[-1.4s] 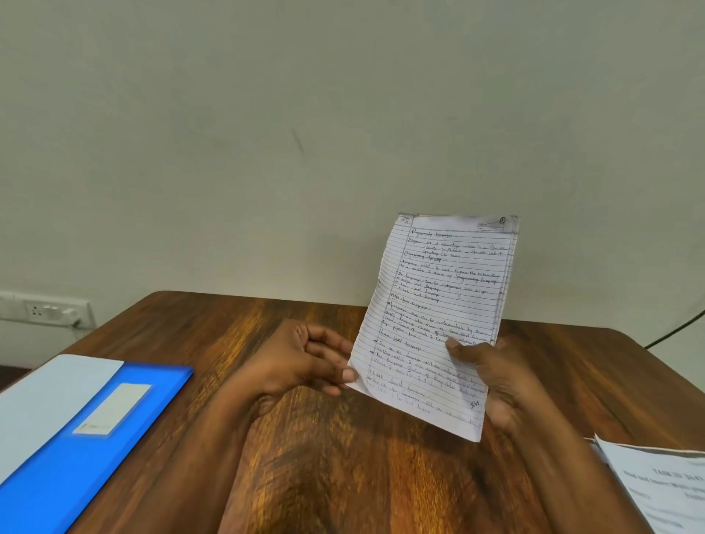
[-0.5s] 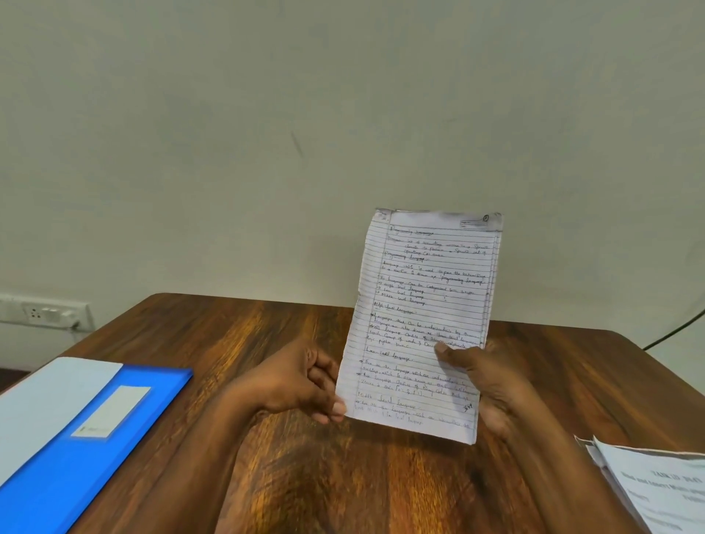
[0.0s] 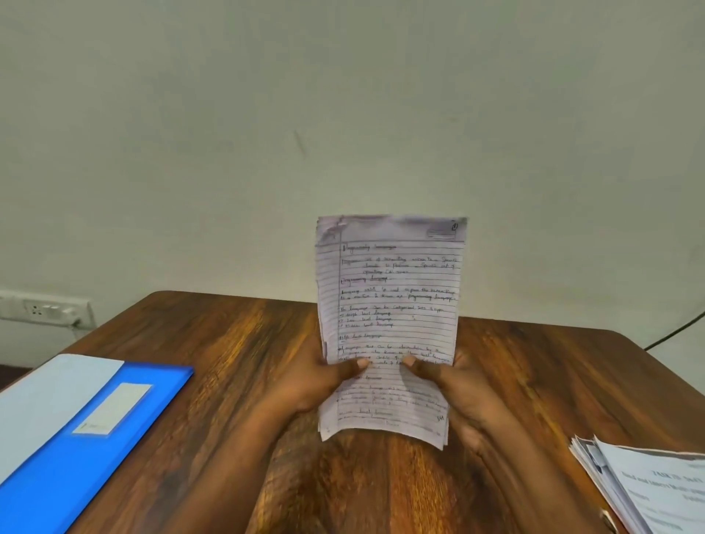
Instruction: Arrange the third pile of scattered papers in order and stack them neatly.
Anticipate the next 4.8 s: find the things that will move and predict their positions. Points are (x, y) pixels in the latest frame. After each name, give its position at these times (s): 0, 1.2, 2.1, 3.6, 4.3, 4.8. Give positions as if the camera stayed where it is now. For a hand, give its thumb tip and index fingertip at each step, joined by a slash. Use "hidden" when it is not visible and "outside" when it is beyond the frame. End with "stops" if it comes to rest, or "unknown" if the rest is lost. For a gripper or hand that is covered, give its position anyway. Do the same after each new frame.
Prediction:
handwritten lined papers: (388, 328) (388, 333) (420, 313) (376, 362) (376, 365) (361, 378)
left hand: (373, 364)/(363, 336) (365, 347)/(360, 327) (366, 370)/(355, 339) (314, 373)/(312, 351) (320, 390)/(313, 361) (309, 400)/(297, 379)
right hand: (403, 364)/(401, 346) (410, 344)/(408, 333) (432, 343)/(443, 316) (431, 373)/(435, 352) (423, 397)/(431, 365) (437, 439)/(446, 433)

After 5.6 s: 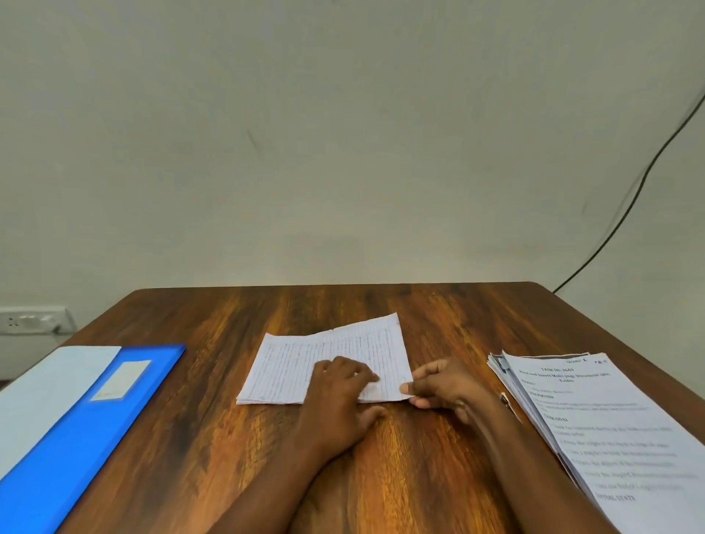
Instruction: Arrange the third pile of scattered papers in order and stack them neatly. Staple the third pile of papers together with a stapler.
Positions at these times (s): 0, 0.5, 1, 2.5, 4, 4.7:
handwritten lined papers: (325, 360) (323, 375) (319, 382) (314, 382) stops
small white stapler: (510, 406) hidden hidden (421, 409) (422, 410) (436, 411)
left hand: (390, 409)/(379, 375) (395, 396)/(396, 398) (396, 401)/(398, 401) (398, 400)/(399, 402) (394, 408)/(398, 400) (394, 405)/(399, 395)
right hand: (402, 392)/(408, 385) (410, 393)/(411, 386) (434, 389)/(444, 391) (408, 387)/(407, 407) (410, 398)/(411, 405) (423, 393)/(439, 405)

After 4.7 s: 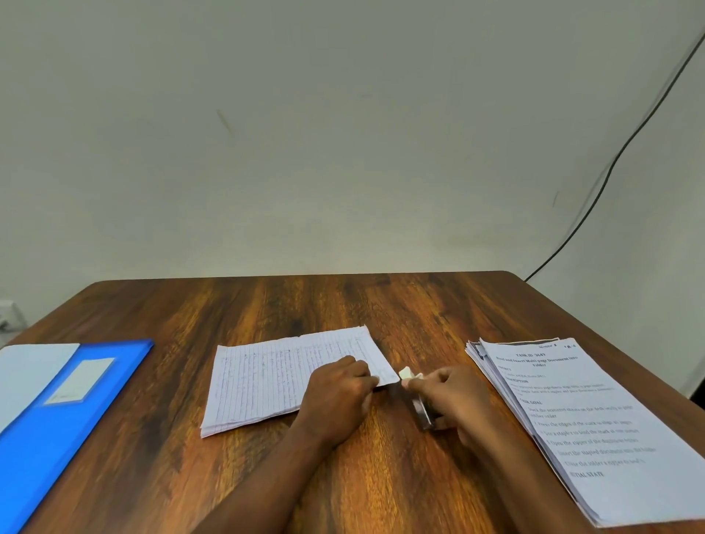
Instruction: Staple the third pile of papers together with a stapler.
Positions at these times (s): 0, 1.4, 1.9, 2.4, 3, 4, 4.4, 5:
handwritten lined papers: (292, 379) (372, 405) (401, 424) (498, 405) (703, 417) (646, 415) (642, 421) (418, 375)
small white stapler: (418, 399) (435, 398) stops
left hand: (376, 395)/(381, 384) (363, 364)/(348, 330) (374, 378)/(357, 342) (405, 360)/(405, 344) (550, 411)/(548, 374) (528, 401)/(516, 376) (528, 393)/(515, 383) (456, 381)/(440, 348)
right hand: (405, 381)/(420, 393) (446, 349)/(446, 357) (466, 359)/(465, 355) (501, 385)/(504, 391) (626, 376)/(635, 375) (616, 402)/(613, 395) (619, 404)/(614, 396) (488, 383)/(496, 367)

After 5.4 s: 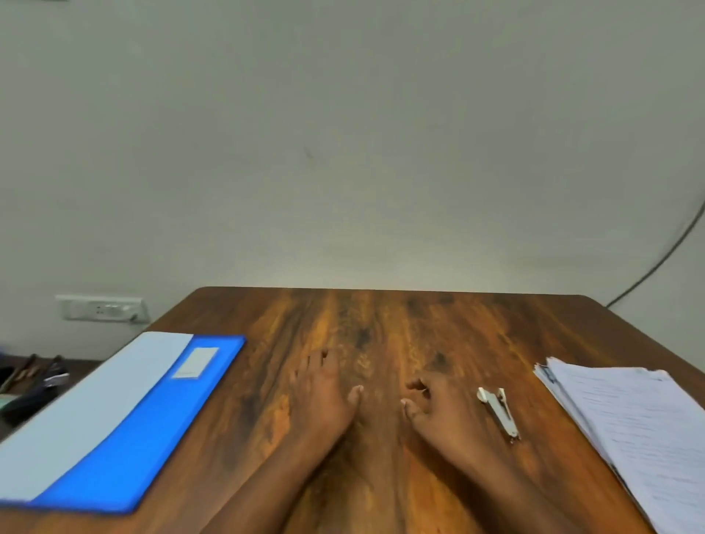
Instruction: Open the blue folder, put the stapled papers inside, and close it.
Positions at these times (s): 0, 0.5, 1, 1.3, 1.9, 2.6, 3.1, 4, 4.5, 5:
blue folder with white flap: (123, 413) (104, 415) (193, 400) (259, 392) (346, 390) (366, 395) (364, 397) (361, 401) (358, 404) (369, 410)
left hand: (363, 385)/(342, 346) (245, 384)/(195, 373) (289, 394)/(273, 394) (330, 403)/(320, 399) (379, 437)/(382, 409) (361, 409)/(345, 388) (361, 396)/(342, 381) (337, 405)/(323, 395) (367, 400)/(331, 381) (363, 407)/(346, 369)
right hand: (402, 401)/(408, 388) (314, 408)/(320, 398) (331, 408)/(333, 395) (364, 408)/(365, 393) (404, 407)/(412, 381) (408, 418)/(426, 408) (402, 422)/(423, 404) (388, 419)/(420, 412) (353, 461)/(389, 454) (388, 440)/(396, 416)

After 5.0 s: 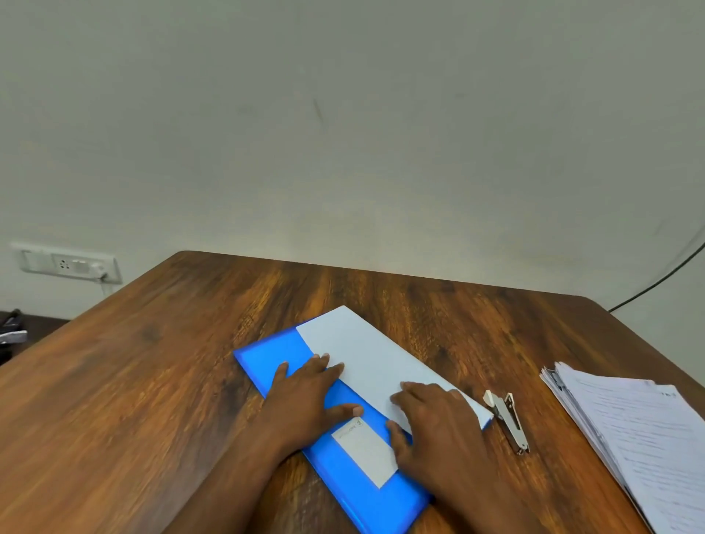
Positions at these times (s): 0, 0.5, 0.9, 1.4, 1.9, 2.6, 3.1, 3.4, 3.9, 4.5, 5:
handwritten lined papers: (644, 443) (644, 443) (644, 443) (644, 443) (644, 443) (644, 443) (644, 443) (644, 443) (685, 478) (683, 481) (674, 470)
blue folder with white flap: (361, 402) (350, 402) (350, 395) (325, 393) (302, 387) (289, 386) (315, 365) stops
left hand: (361, 406)/(341, 358) (345, 406)/(302, 349) (323, 375)/(295, 377) (332, 396)/(290, 347) (398, 427)/(375, 363) (448, 412)/(424, 369) (621, 449)/(586, 393) (657, 446)/(623, 418) (631, 429)/(611, 392) (624, 434)/(608, 415) (623, 441)/(591, 376)
right hand: (386, 442)/(395, 415) (439, 401)/(444, 380) (453, 373)/(484, 352) (440, 394)/(459, 364) (398, 417)/(412, 377) (454, 397)/(464, 373) (675, 441)/outside (696, 445)/outside (689, 454)/outside (692, 457)/outside (685, 440)/outside

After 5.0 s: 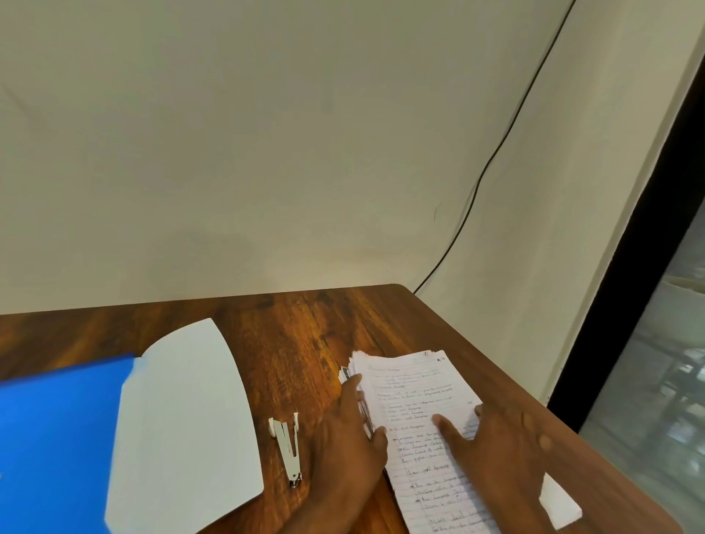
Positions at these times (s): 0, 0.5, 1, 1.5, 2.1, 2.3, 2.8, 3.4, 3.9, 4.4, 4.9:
handwritten lined papers: (430, 440) (429, 439) (432, 463) (448, 467) (443, 461) (444, 462) (438, 464) (438, 468) (434, 453) (425, 451) (409, 443)
white printed document: hidden hidden (410, 380) (410, 380) (416, 379) (418, 381) (431, 381) (438, 392) (435, 392) (426, 379) (454, 378)
document with dark printed cover: hidden hidden hidden hidden hidden hidden hidden (395, 370) (413, 378) (402, 356) (396, 341)
left hand: (394, 427)/(363, 370) (387, 429)/(363, 378) (386, 411)/(316, 356) (354, 422)/(378, 398) (355, 419)/(376, 394) (353, 418)/(375, 392) (368, 408)/(376, 396) (352, 428)/(377, 409) (355, 430)/(380, 411) (367, 410)/(366, 398) (355, 394)/(348, 384)
right hand: (436, 408)/(475, 403) (453, 413)/(461, 407) (460, 428)/(459, 418) (508, 395)/(496, 387) (459, 377)/(463, 368) (463, 385)/(466, 375) (496, 398)/(489, 392) (487, 393)/(474, 390) (484, 400)/(476, 386) (482, 399)/(474, 380) (474, 407)/(452, 384)

